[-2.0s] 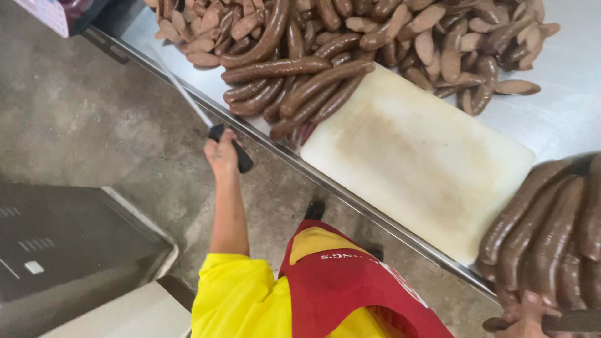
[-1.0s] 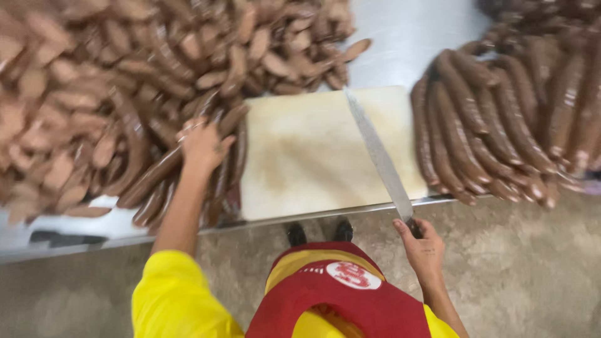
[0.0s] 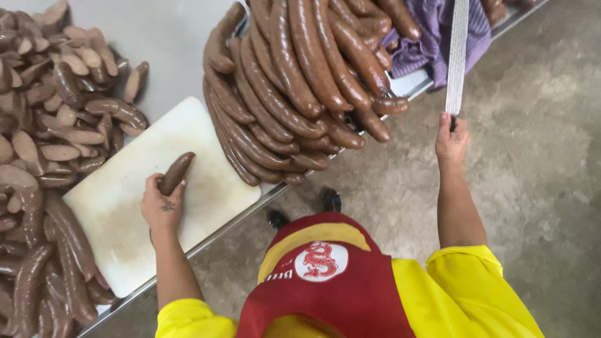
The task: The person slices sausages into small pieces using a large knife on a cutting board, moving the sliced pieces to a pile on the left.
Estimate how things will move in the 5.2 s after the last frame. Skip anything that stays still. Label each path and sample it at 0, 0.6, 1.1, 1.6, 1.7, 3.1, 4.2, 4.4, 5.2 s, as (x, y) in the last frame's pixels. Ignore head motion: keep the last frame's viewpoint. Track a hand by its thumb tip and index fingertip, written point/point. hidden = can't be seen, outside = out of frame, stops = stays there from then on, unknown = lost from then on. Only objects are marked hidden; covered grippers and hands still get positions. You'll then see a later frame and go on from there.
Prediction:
large wooden-handled knife: (456, 66) (449, 76) (429, 161) (362, 172) (320, 142) (209, 224) (224, 225) (190, 223) (172, 227)
brown sausage: (163, 191) (144, 216) (115, 240) (25, 286) (30, 281) (28, 273) (25, 277) (28, 275) (13, 280)
left hand: (184, 185)/(163, 178) (173, 193)/(149, 187) (162, 224)/(137, 208) (177, 235)/(172, 220) (180, 240)/(169, 224) (152, 242)/(142, 245) (149, 242)/(141, 245) (151, 241)/(142, 243) (142, 246)/(133, 247)
right hand: (444, 105)/(448, 112) (438, 113)/(430, 118) (423, 198)/(419, 204) (344, 199)/(344, 197) (319, 213)/(320, 206) (228, 228)/(245, 218) (240, 236)/(265, 227) (208, 225)/(228, 217) (190, 230)/(212, 225)

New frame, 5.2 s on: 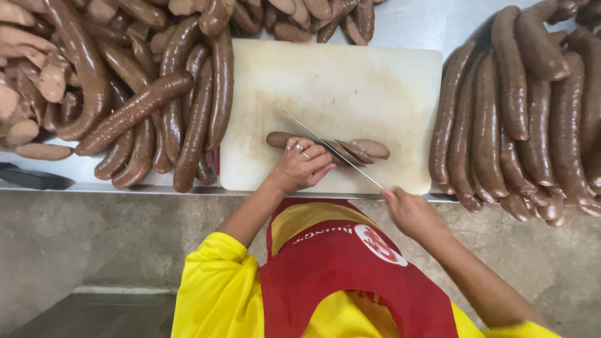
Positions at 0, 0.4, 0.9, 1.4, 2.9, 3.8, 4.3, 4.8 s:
large wooden-handled knife: (347, 161) (396, 208) (337, 157) (406, 208) (336, 161) (380, 157) (455, 163) (452, 160)
brown sausage: (324, 149) (327, 151) (328, 151) (347, 147) (341, 149) (344, 146) (385, 131) hidden
left hand: (332, 165)/(328, 161) (324, 164)/(318, 156) (310, 160)/(302, 149) (344, 173)/(343, 165) (320, 168)/(320, 165) (336, 169)/(338, 141) (397, 156)/(424, 140) outside
right hand: (384, 190)/(392, 196) (441, 245)/(450, 247) (374, 182)/(380, 192) (453, 248)/(468, 255) (381, 190)/(390, 198) (421, 195)/(411, 214) (468, 215)/(443, 230) (467, 212)/(441, 230)

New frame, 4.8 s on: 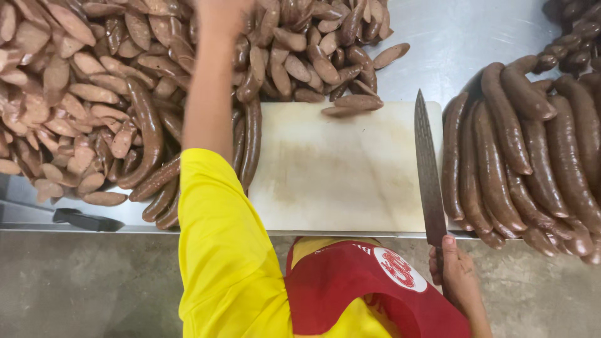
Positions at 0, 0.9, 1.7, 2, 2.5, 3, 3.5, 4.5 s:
large wooden-handled knife: (430, 188) (413, 177) (386, 185) (422, 190) (424, 217) (431, 244) (374, 206) (394, 242)
brown sausage: (252, 143) (252, 143) (246, 153) (318, 177) (335, 180) (324, 181) (319, 184) (313, 182)
left hand: (286, 16)/(285, 15) (340, 65)/(353, 44) (252, 151)/(237, 142) (317, 178)/(322, 173) (347, 201)/(353, 179) (365, 208)/(364, 203) (354, 208)/(352, 202) (336, 205)/(334, 197)
right hand: (449, 236)/(430, 256) (430, 227)/(411, 245) (413, 231)/(402, 248) (442, 239)/(424, 254) (462, 267)/(460, 279) (485, 289)/(501, 297) (418, 241)/(424, 248) (431, 275)/(442, 285)

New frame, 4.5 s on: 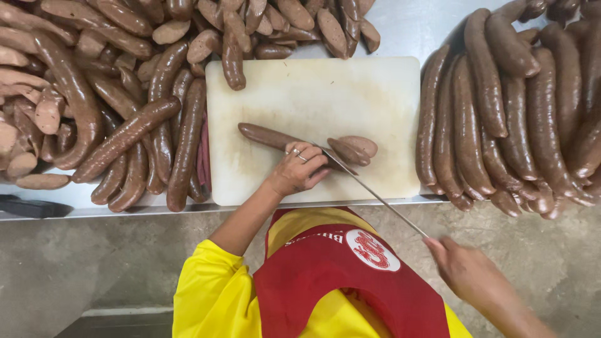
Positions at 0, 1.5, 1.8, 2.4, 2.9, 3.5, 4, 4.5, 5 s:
large wooden-handled knife: (387, 206) (323, 157) (324, 154) (300, 145) (350, 183) (294, 150) (322, 176) (405, 161) (361, 174)
brown sausage: (300, 146) (312, 147) (314, 146) (313, 147) (315, 146) (313, 145) (311, 147) (315, 142) (313, 118)
left hand: (327, 171)/(324, 162) (310, 162)/(307, 155) (296, 157)/(293, 151) (271, 149)/(265, 135) (298, 171)/(298, 163) (295, 171)/(292, 166) (293, 171)/(289, 164) (292, 153)/(278, 125) (332, 125)/(294, 101)
right hand: (425, 237)/(435, 245) (362, 188)/(373, 195) (368, 189)/(379, 198) (338, 176)/(351, 185) (398, 215)/(410, 221) (335, 178)/(348, 185) (358, 202)/(372, 207) (427, 181)/(411, 212) (383, 178)/(383, 211)

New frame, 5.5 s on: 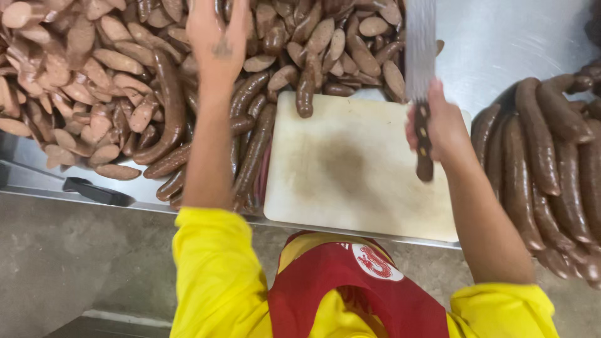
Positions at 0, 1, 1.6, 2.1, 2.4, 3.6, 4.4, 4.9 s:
large wooden-handled knife: (422, 66) (437, 190) (458, 260) (392, 193) (431, 245) (362, 185) (359, 191) (357, 198)
brown sausage: (178, 157) (344, 178) (369, 193) (366, 191) (366, 189) (354, 186) (352, 184) (349, 184)
left hand: (239, 5)/outside (354, 199)/(341, 172) (397, 223)/(402, 218) (402, 222)/(399, 215) (394, 219)/(394, 209) (371, 210)/(369, 203) (348, 202)/(347, 195) (345, 199)/(343, 190)
right hand: (439, 79)/(413, 114) (458, 239)/(438, 252) (512, 310)/(529, 320) (430, 231)/(432, 236) (478, 288)/(480, 293) (398, 220)/(402, 227) (397, 226)/(403, 235) (390, 229)/(401, 241)

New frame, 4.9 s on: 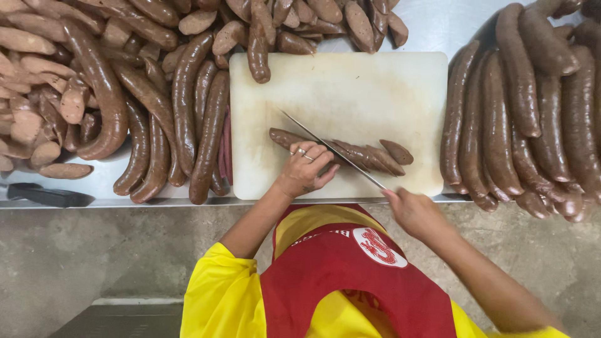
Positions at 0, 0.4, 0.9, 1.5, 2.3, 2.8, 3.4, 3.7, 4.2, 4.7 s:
large wooden-handled knife: (347, 161) (390, 201) (343, 160) (314, 140) (306, 148) (431, 182) (372, 180) outside (388, 47) (374, 106)
brown sausage: (336, 152) (347, 154) (350, 158) (352, 151) (349, 153) (353, 156) (332, 139) hidden hidden hidden
left hand: (334, 166)/(331, 157) (326, 162)/(324, 156) (315, 165)/(318, 157) (315, 164)/(314, 159) (303, 161)/(301, 153) (305, 118)/(302, 109) (352, 143)/(316, 113) unknown
right hand: (387, 192)/(399, 200) (439, 240)/(449, 241) (383, 196)/(390, 202) (353, 173)/(361, 184) (347, 178)/(356, 188) (449, 211)/(432, 239) (392, 184)/(392, 216) outside/(330, 48) (403, 100)/(378, 130) (389, 149)/(372, 171)

